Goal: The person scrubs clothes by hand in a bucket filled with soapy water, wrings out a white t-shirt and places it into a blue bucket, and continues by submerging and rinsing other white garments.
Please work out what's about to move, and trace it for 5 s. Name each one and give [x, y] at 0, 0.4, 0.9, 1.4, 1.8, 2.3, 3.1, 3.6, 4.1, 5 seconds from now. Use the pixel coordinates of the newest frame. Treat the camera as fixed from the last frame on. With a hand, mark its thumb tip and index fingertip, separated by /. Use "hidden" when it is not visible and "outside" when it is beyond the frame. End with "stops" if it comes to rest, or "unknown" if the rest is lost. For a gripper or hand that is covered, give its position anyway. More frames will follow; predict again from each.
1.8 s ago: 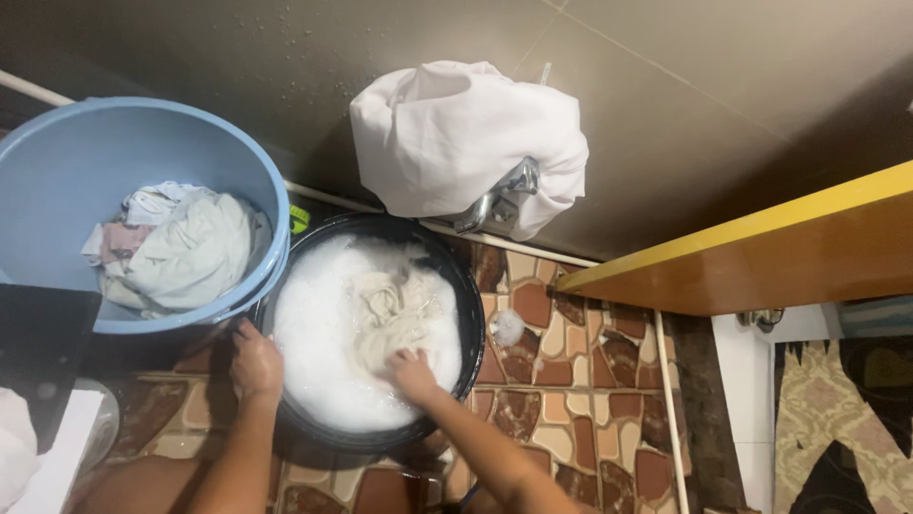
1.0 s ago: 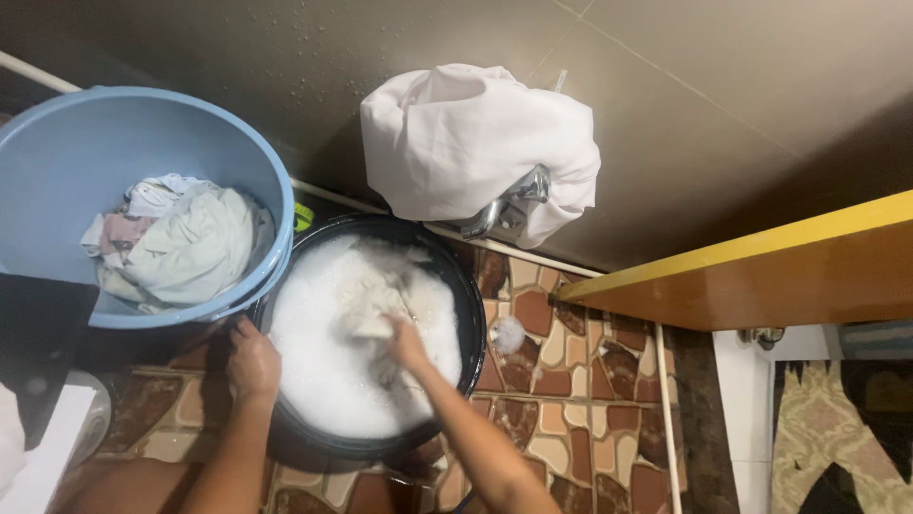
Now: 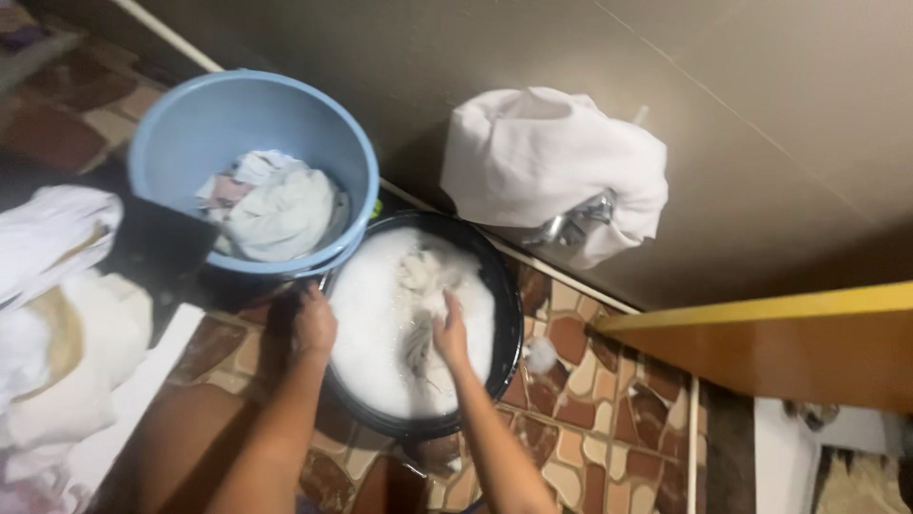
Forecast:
cream garment: [427, 317] [440, 348] stops
pale greenish-white shirt: [282, 214] [282, 214] [286, 201] [303, 201] [364, 155] [630, 228] [614, 346] [398, 303] [400, 294] [394, 289]
left hand: [320, 301]/[313, 286] [330, 294]/[323, 279] [306, 204]/[305, 200] [297, 182]/[289, 165] [370, 157]/[358, 129] [588, 119]/[618, 42] [594, 243]/[634, 196] [382, 294]/[401, 270] [394, 338]/[392, 304] [385, 205]/[371, 197]
right hand: [433, 313]/[449, 288] [375, 417]/[382, 392] [387, 424]/[375, 408] [366, 433]/[374, 406] [376, 427]/[368, 400] [383, 422]/[374, 401] [367, 427]/[376, 405] [358, 438]/[373, 410] [406, 408]/[419, 384] [413, 412]/[422, 389]

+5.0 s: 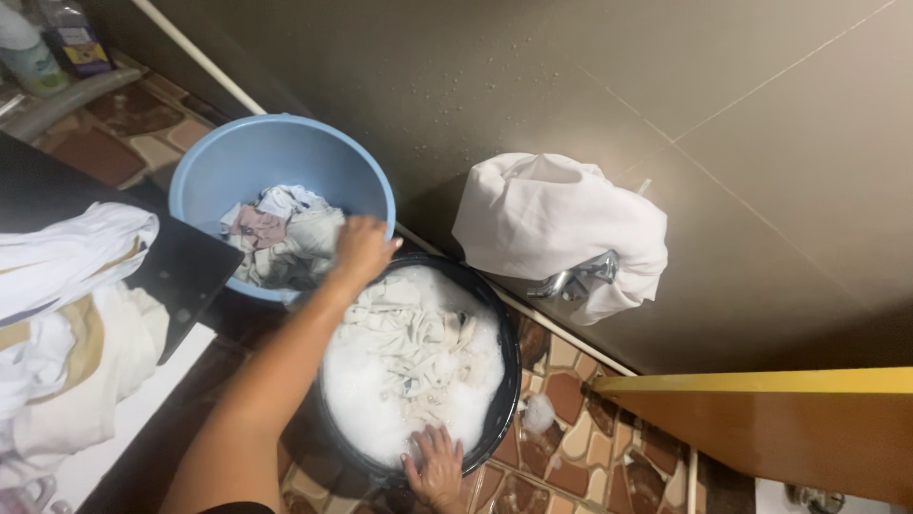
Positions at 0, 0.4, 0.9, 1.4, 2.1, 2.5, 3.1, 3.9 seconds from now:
off-white garment: [314, 234] [314, 234] [332, 233] [335, 232] [362, 187] [635, 174] [536, 346] [517, 381]
left hand: [400, 248]/[387, 239] [375, 269]/[372, 256] [351, 245]/[347, 206] [328, 230]/[325, 224] [336, 142]/[356, 149] [561, 99]/[584, 98] [536, 302]/[535, 319] [358, 265]/[356, 248]

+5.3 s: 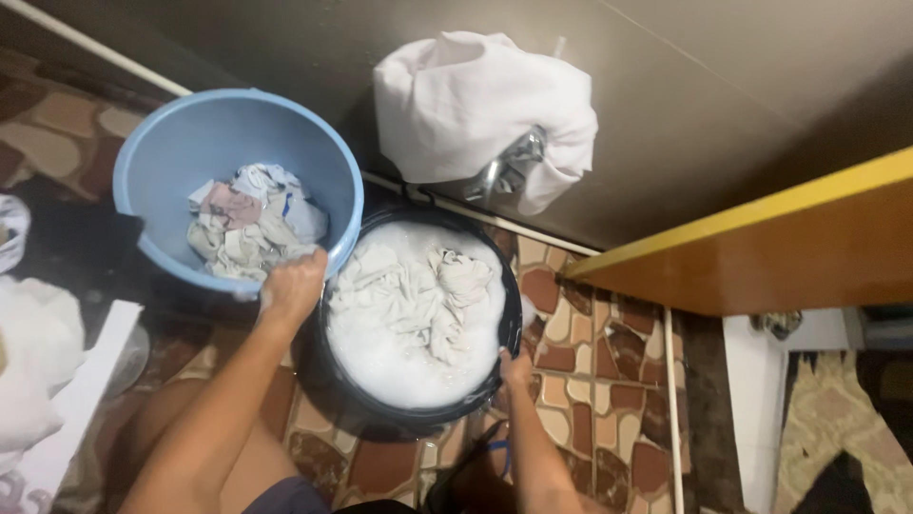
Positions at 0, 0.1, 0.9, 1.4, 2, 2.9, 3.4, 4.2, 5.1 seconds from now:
blue plastic bucket: [238, 191] [252, 211] [283, 255] stops
black wash basin: [417, 314] [427, 322] [459, 324] stops
bluish-white garment with striped trim: [278, 193] [278, 193] [278, 193] [278, 193] [278, 193] [278, 193] [278, 193] [310, 213] [361, 245]
left hand: [311, 266]/[313, 264] [321, 289]/[322, 289] [299, 280]/[302, 259] [320, 279]/[332, 265] [304, 270]/[321, 259] [295, 302]/[314, 274] [306, 259]/[288, 233] [318, 217]/[312, 204] [296, 305]/[274, 277]
right hand: [500, 343]/[514, 339] [514, 345]/[531, 338] [348, 305]/[341, 260] [355, 294]/[351, 252] [359, 286]/[357, 251] [353, 288]/[357, 250] [360, 281]/[358, 255] [320, 291]/[368, 224] [398, 248]/[383, 218]

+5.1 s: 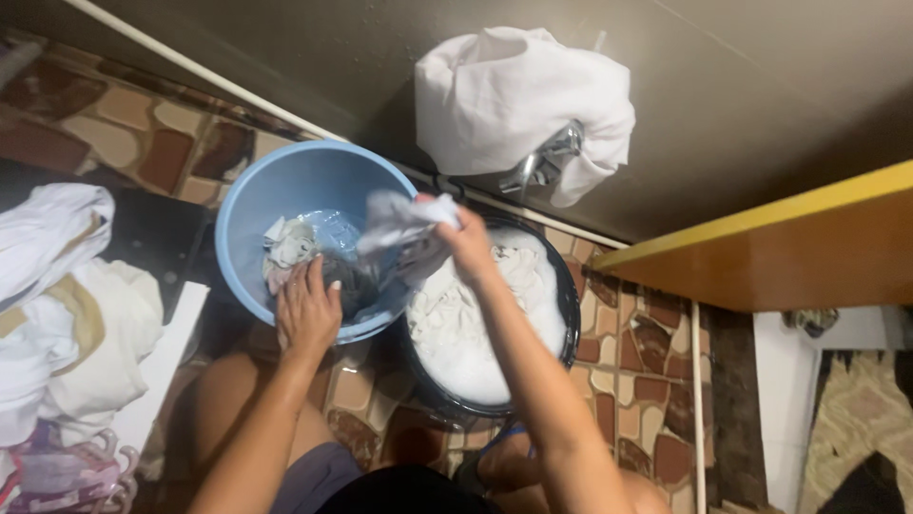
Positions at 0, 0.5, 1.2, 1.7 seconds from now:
bluish-white garment with striped trim: [409, 228] [519, 277] [462, 281] [462, 281]
left hand: [337, 285]/[317, 258] [330, 293]/[329, 275] [296, 266]/[294, 243] [338, 287]/[338, 259]
right hand: [437, 232]/[422, 203] [571, 267]/[548, 241] [372, 284]/[379, 269] [384, 276]/[388, 280]

